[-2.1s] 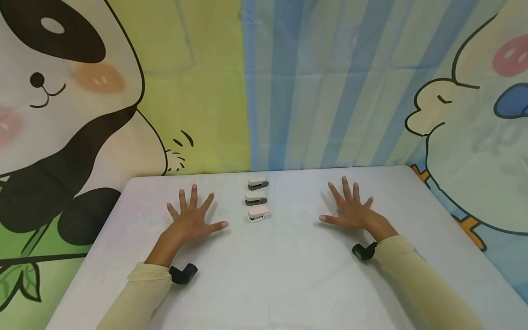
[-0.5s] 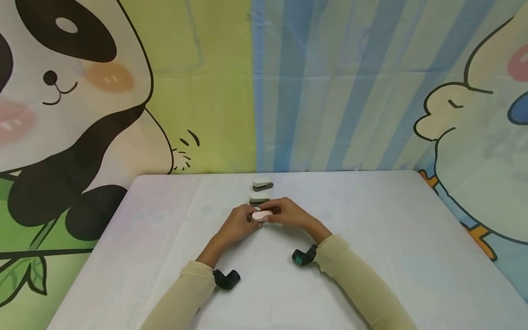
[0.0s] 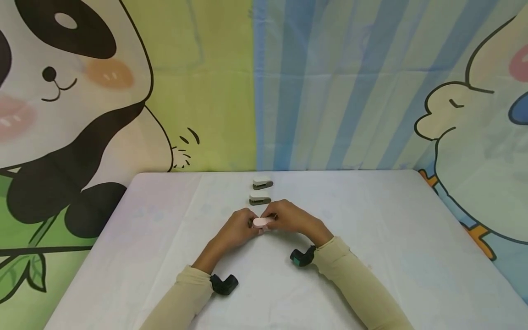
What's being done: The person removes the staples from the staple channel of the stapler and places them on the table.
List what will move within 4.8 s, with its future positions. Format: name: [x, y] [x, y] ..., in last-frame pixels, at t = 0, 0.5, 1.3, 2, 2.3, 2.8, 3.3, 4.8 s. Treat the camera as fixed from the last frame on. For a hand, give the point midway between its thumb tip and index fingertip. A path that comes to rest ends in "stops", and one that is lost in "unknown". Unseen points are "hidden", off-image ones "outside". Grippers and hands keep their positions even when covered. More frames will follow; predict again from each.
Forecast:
right hand: [261, 225] [258, 229] [262, 222] [278, 222] [268, 216] [258, 229] [257, 230] [270, 200]

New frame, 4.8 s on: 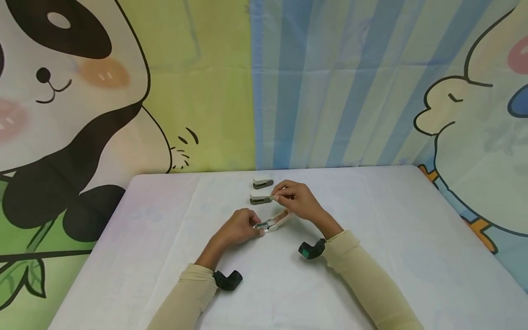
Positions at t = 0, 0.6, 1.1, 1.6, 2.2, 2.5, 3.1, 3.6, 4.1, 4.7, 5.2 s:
pink mini stapler: [271, 223] [272, 223] [272, 223] [272, 224] [272, 224] [272, 223] [272, 223] [284, 224] [311, 209] [330, 187] [333, 185]
small silver staple strip: [272, 196] [286, 189] stops
left hand: [260, 231] [259, 231] [260, 231] [259, 231] [259, 232] [260, 231] [260, 232] [269, 233] [298, 217] [317, 195] [320, 194]
right hand: [272, 199] [286, 189] [287, 188] [288, 190] [291, 190] [289, 189] [282, 216] [291, 214] [320, 200] [337, 179] [339, 177]

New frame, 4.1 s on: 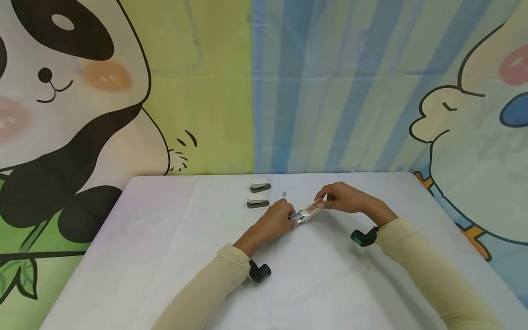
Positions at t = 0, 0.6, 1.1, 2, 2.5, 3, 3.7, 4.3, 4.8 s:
pink mini stapler: [307, 212] [327, 190] stops
white and olive mini stapler: hidden hidden hidden hidden hidden [257, 198] [255, 202] [257, 218] [257, 222]
left hand: [294, 221] [314, 199] [317, 198] [310, 188] [284, 189] [256, 195] [250, 209] [251, 226] [252, 230]
right hand: [316, 204] [334, 184] [336, 182] [298, 168] [273, 176] [253, 194] [252, 206] [255, 223] [250, 227]

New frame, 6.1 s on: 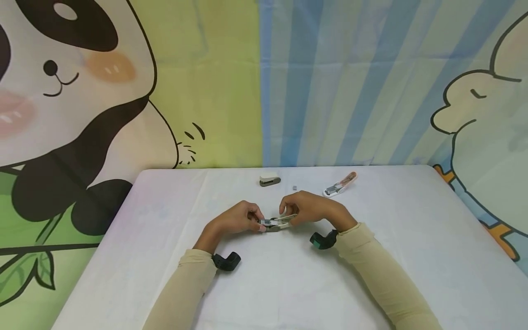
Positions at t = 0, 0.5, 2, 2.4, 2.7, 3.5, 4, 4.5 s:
white and olive mini stapler: [276, 222] [272, 224] [266, 226] [265, 226] [264, 226] [263, 225] [263, 225] [268, 224]
right hand: [283, 220] [266, 216] [262, 226] [262, 225] stops

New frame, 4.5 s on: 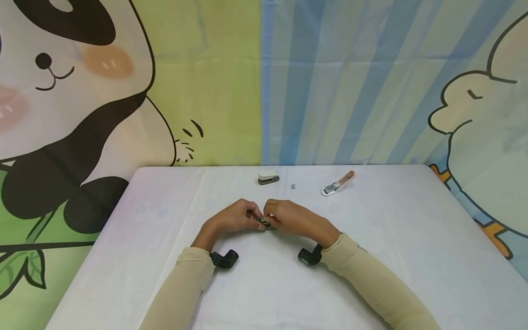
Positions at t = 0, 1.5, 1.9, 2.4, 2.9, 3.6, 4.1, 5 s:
white and olive mini stapler: [267, 223] [277, 219] [276, 219] [276, 218] [284, 220] [318, 210] [337, 206] [343, 203]
left hand: [259, 226] [260, 225] [260, 225] [261, 225] [270, 228] [305, 220] [322, 217] [314, 198]
right hand: [263, 220] [293, 195] [294, 195] [282, 216] [294, 219] [329, 209] [347, 202] [324, 185]

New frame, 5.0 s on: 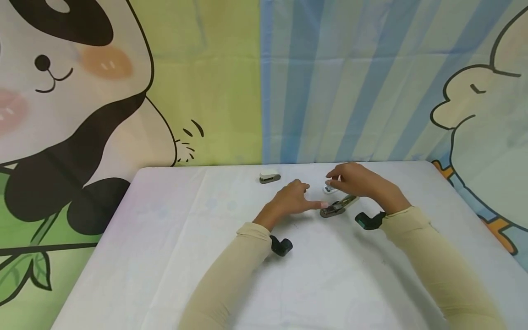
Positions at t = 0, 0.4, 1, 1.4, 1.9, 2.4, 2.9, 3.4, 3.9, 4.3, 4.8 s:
white and olive mini stapler: [270, 176] [270, 176] [269, 174] [267, 176] [270, 181] [273, 193] [281, 207] [285, 219] [279, 228] [274, 230] [273, 230]
left hand: [316, 197] [288, 175] [263, 179] [265, 184] [264, 188] [264, 201] [266, 215] [266, 227] [267, 234] stops
right hand: [326, 183] [292, 174] [265, 173] [266, 180] [269, 187] [270, 195] [286, 208] [292, 220] [279, 219] [273, 229] [272, 230]

